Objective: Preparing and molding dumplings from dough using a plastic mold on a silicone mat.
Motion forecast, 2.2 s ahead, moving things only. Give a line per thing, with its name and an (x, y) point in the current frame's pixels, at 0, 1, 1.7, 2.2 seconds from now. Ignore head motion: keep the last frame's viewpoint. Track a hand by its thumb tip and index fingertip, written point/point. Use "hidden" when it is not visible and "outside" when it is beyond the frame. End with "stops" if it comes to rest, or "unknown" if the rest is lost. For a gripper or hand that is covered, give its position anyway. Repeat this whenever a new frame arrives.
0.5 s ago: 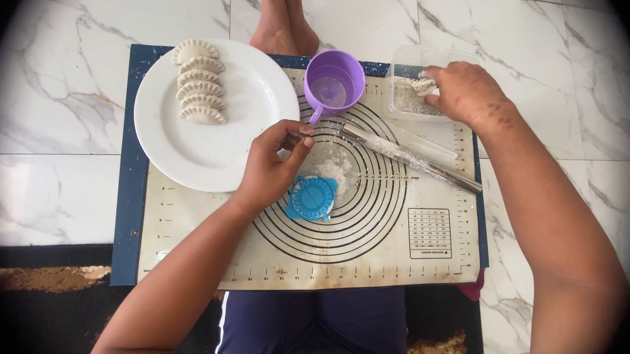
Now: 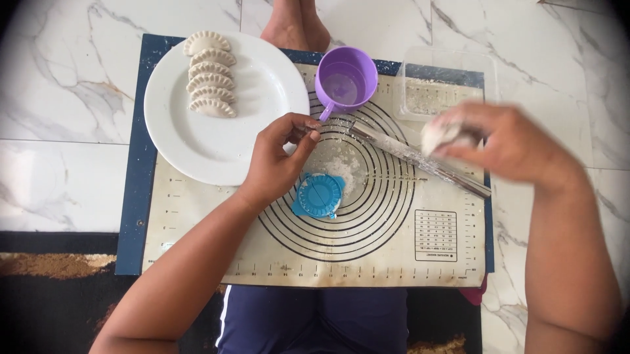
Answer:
lump of white dough: (442, 136) hidden hidden (373, 181)
right hand: (442, 151)/(436, 130) (349, 182)/(360, 182) (344, 172)/(357, 173) (361, 194)/(366, 154)

